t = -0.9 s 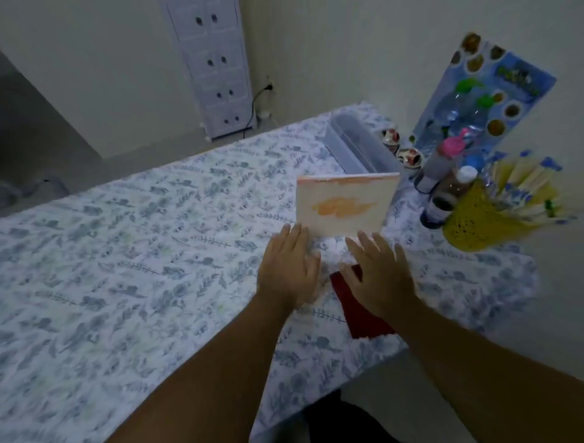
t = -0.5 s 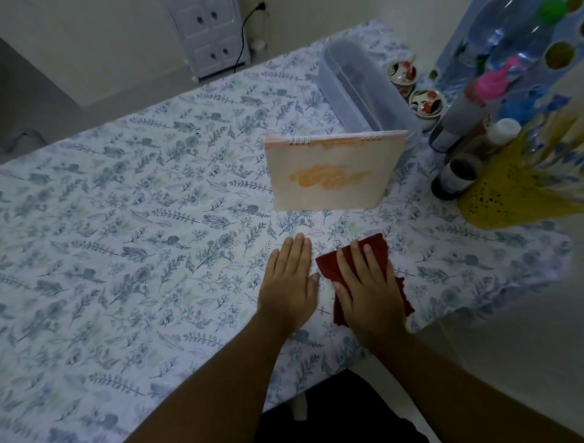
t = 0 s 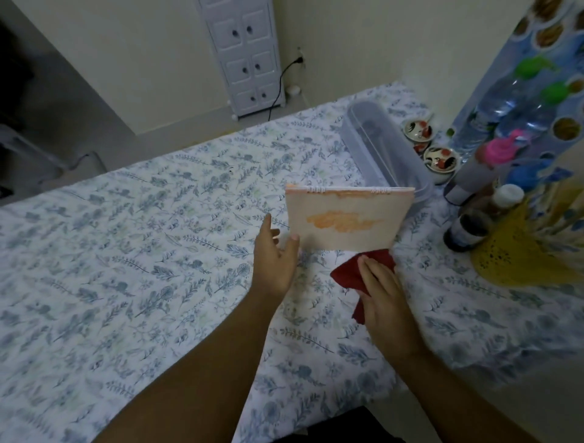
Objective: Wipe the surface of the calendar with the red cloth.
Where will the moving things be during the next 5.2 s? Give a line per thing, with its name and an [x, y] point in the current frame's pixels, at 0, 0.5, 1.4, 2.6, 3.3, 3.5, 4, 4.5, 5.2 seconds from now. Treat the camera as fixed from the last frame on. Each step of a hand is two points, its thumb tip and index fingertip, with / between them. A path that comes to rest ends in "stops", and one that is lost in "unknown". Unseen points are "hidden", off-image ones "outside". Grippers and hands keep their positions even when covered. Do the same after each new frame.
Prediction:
cream and orange desk calendar: [347, 219] [307, 234] [221, 289] [221, 288] [219, 288] [220, 289] [221, 288] [220, 286] [216, 286]
red cloth: [367, 280] [331, 240] [252, 282] [232, 281] [216, 298] [215, 305] [209, 302] [198, 282] [208, 313]
left hand: [296, 230]/[272, 210] [250, 224]/[251, 239] [179, 304]/[167, 281] [178, 305]/[169, 281] [177, 304]/[168, 281] [175, 303]/[170, 280] [168, 303]/[163, 279] stops
right hand: [364, 287]/[366, 257] [334, 249]/[335, 218] [235, 288]/[242, 259] [221, 303]/[221, 274] [200, 312]/[197, 283] [201, 323]/[199, 295] [189, 312]/[188, 283] [181, 294]/[181, 266] [190, 325]/[189, 298]

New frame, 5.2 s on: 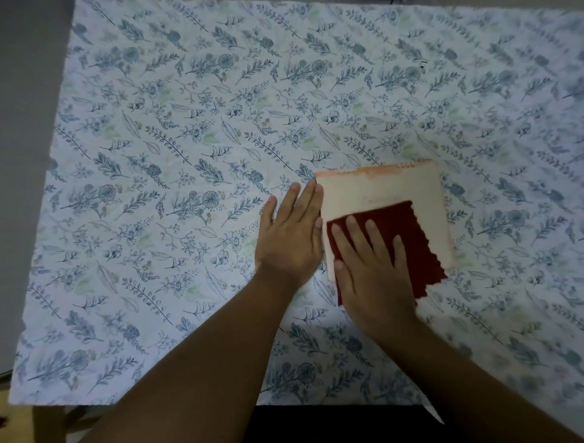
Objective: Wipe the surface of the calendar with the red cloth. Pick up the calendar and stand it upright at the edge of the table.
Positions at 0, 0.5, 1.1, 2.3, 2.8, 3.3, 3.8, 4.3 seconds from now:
cream and orange desk calendar: [386, 221] [386, 222] [385, 221] [398, 226] [404, 228] [403, 224] [396, 229] [444, 116]
red cloth: [383, 254] [393, 256] [410, 216] [565, 277] outside outside outside hidden
left hand: [315, 218]/[312, 186] [323, 217]/[313, 185] [325, 221]/[312, 186] [487, 276]/[478, 233] [513, 301]/[507, 254] [375, 231]/[337, 205] [336, 196]/[338, 207] [340, 47]/[349, 78]
right hand: [342, 256]/[341, 222] [353, 263]/[353, 227] [366, 219]/[371, 185] [534, 286]/[542, 262] [535, 305]/[552, 269] [456, 232]/[463, 211] [442, 197]/[439, 181] [558, 40]/[514, 63]

